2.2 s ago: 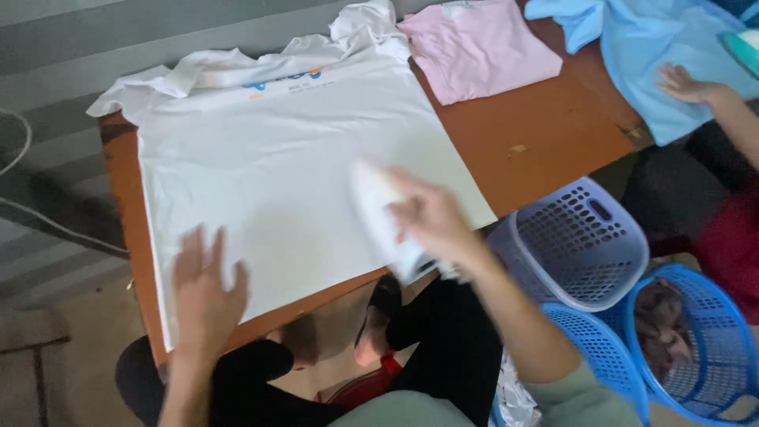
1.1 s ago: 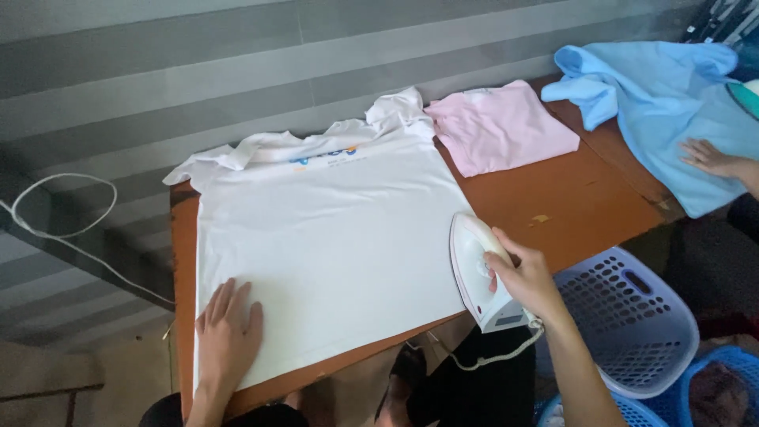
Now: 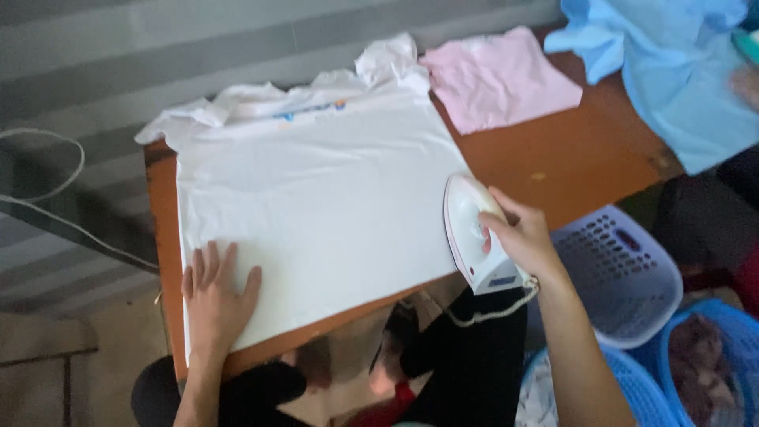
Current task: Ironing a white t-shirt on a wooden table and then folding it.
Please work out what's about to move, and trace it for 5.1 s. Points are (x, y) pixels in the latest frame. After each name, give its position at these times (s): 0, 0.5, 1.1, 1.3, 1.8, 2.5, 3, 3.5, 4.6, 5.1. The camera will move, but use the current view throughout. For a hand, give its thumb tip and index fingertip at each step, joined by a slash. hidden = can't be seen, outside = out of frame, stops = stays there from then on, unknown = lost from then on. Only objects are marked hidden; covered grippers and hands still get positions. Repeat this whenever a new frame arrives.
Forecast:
white electric iron: (478, 234) (321, 269) (362, 174) (412, 168) (486, 186) (364, 239) (491, 225) (510, 224) (243, 259) (231, 185)
left hand: (258, 270)/(232, 244) (251, 272)/(228, 243) (247, 280)/(233, 244) (247, 279)/(234, 244) (247, 280)/(233, 246) (248, 280)/(231, 244) (248, 280)/(232, 244) (254, 284)/(227, 249) (248, 335)/(230, 352) (242, 332)/(225, 347)
right hand: (478, 222)/(489, 193) (315, 259)/(304, 219) (353, 155)/(355, 132) (410, 150)/(413, 131) (470, 165)/(483, 143) (356, 223)/(350, 193) (496, 213)/(505, 184) (502, 215)/(520, 182) (219, 219)/(253, 237) (215, 139)/(240, 159)

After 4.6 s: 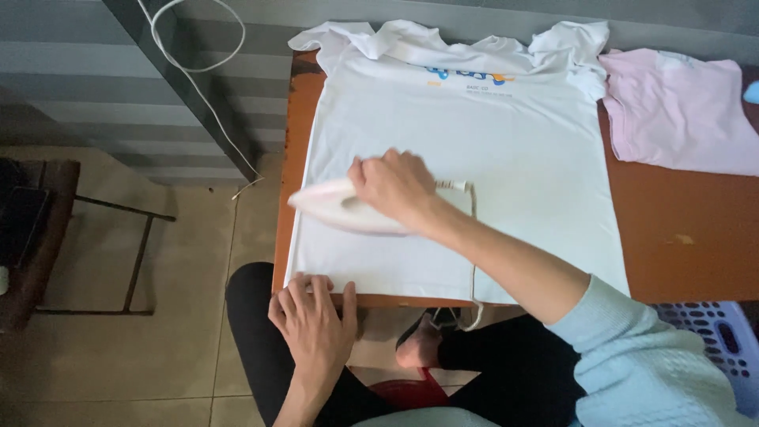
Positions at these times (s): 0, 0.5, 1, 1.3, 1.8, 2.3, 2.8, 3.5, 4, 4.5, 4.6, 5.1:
white electric iron: (362, 208) (367, 126) (366, 193) (345, 251) (383, 186) (500, 130) (539, 174) (416, 269) (498, 165) (596, 225) (584, 241) (445, 331)
left hand: (349, 283)/(326, 291) (339, 276)/(319, 283) (340, 284)/(314, 279) (342, 294)/(315, 282) (340, 293)/(323, 275) (338, 291)/(321, 275) (339, 293)/(319, 277) (339, 295)/(313, 279) (346, 286)/(308, 279) (345, 286)/(306, 278) (344, 285)/(306, 278) (340, 287)/(308, 270)
right hand: (358, 161)/(376, 189) (373, 74)/(383, 103) (365, 146)/(376, 164) (344, 215)/(366, 247) (387, 143)/(398, 162) (526, 91)/(526, 98) (570, 124)/(569, 146) (418, 234)/(439, 275) (499, 140)/(521, 130) (640, 183)/(632, 206) (625, 200)/(619, 227) (435, 319)/(423, 314)

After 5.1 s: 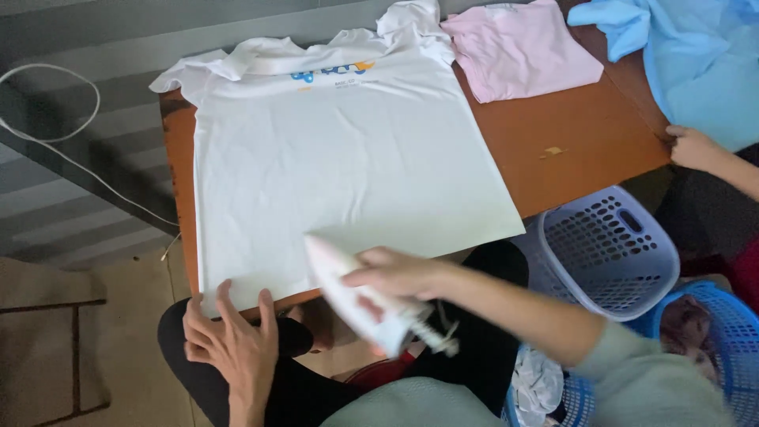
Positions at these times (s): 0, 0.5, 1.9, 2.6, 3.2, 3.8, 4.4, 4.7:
white electric iron: (362, 294) (392, 243) (356, 169) (523, 169) (448, 189) (328, 141) (268, 190) (263, 262)
left hand: (262, 292)/(225, 288) (257, 300)/(210, 298) (270, 237)/(253, 210) (271, 239)/(256, 214) (300, 272)/(293, 253) (327, 289)/(297, 261) (326, 287)/(303, 267) (300, 300)/(273, 293)
right hand: (346, 285)/(342, 287) (379, 219)/(380, 227) (338, 140)/(347, 154) (527, 140)/(532, 167) (448, 170)/(463, 177) (305, 92)/(340, 126) (234, 159)/(285, 172) (239, 251)/(291, 259)

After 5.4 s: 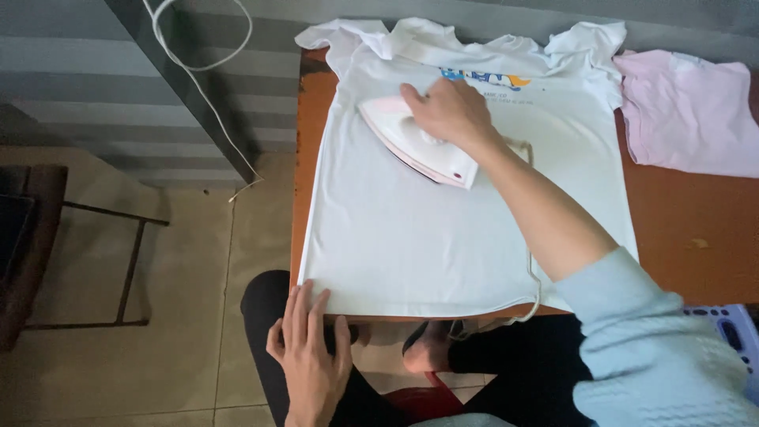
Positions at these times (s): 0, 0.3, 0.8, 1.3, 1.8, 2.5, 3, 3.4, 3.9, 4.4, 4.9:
white electric iron: (419, 141) (392, 136) (370, 241) (385, 313) (521, 298) (696, 326) (448, 270) (557, 234) (700, 283) (553, 268) (503, 184)
left hand: (342, 320)/(332, 295) (336, 318)/(328, 297) (329, 320)/(320, 307) (324, 322)/(318, 322) (322, 324)/(314, 323) (344, 312)/(344, 309) (368, 237)/(376, 207) (371, 237)/(376, 210) (375, 241)/(379, 212) (376, 239)/(380, 212) (374, 240)/(375, 216)
right hand: (404, 85)/(436, 125) (371, 90)/(408, 124) (331, 218)/(382, 240) (362, 319)/(374, 302) (515, 280)/(521, 302) (701, 290)/(690, 301) (435, 240)/(431, 267) (559, 202)/(547, 218) (729, 251)/(710, 263) (545, 235)/(540, 250) (491, 158)/(486, 177)

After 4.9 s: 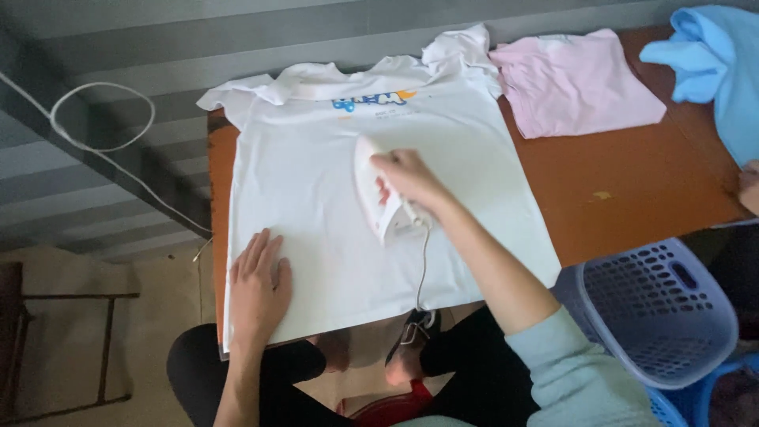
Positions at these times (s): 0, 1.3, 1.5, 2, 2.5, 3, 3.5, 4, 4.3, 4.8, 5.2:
white electric iron: (384, 187) (530, 309) (408, 299) (322, 267) (323, 175) (332, 195) (347, 287) (332, 234) (330, 211) (352, 246) (406, 260)
left hand: (283, 263)/(282, 241) (288, 288)/(279, 262) (301, 303)/(255, 273) (320, 315)/(257, 298) (321, 312)/(259, 294) (320, 312)/(260, 295) (325, 313)/(263, 294) (324, 313)/(262, 294) (320, 311)/(260, 294) (323, 314)/(265, 294) (322, 317)/(268, 294)
right hand: (361, 167)/(373, 185) (529, 287)/(529, 309) (402, 301)/(413, 296) (304, 231)/(349, 252) (308, 131)/(339, 147) (309, 148)/(344, 165) (325, 255)/(368, 287) (308, 198)/(347, 228) (310, 172)/(343, 204) (332, 209)/(368, 234) (392, 219)/(433, 246)

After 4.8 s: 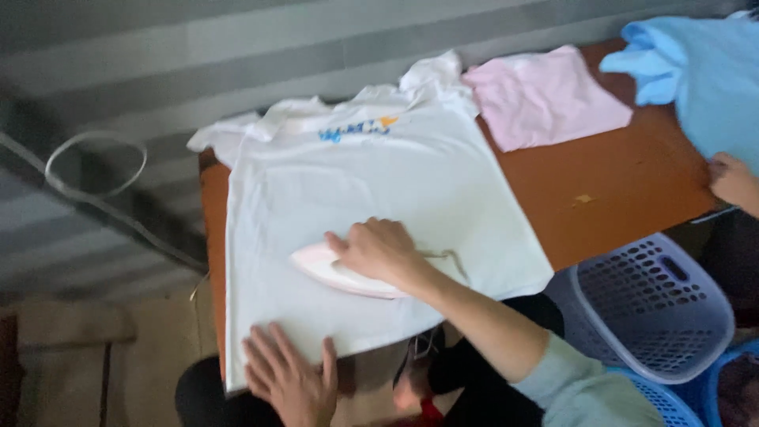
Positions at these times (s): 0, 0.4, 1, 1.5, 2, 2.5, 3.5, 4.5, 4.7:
white electric iron: (352, 269) (405, 278) (420, 257) (427, 216) (465, 228) (490, 273) (411, 289) (387, 295) (388, 294)
left hand: (329, 341)/(271, 326) (329, 344)/(273, 325) (327, 342)/(277, 323) (325, 342)/(277, 323) (326, 343)/(276, 324) (321, 338)/(283, 314) (323, 295)/(301, 268) stops
right hand: (329, 236)/(367, 256) (388, 240)/(430, 262) (404, 219)/(444, 242) (418, 172)/(441, 205) (458, 181)/(489, 220) (488, 264)/(487, 257) (412, 274)/(404, 273) (373, 278)/(383, 289) (381, 278)/(379, 278)

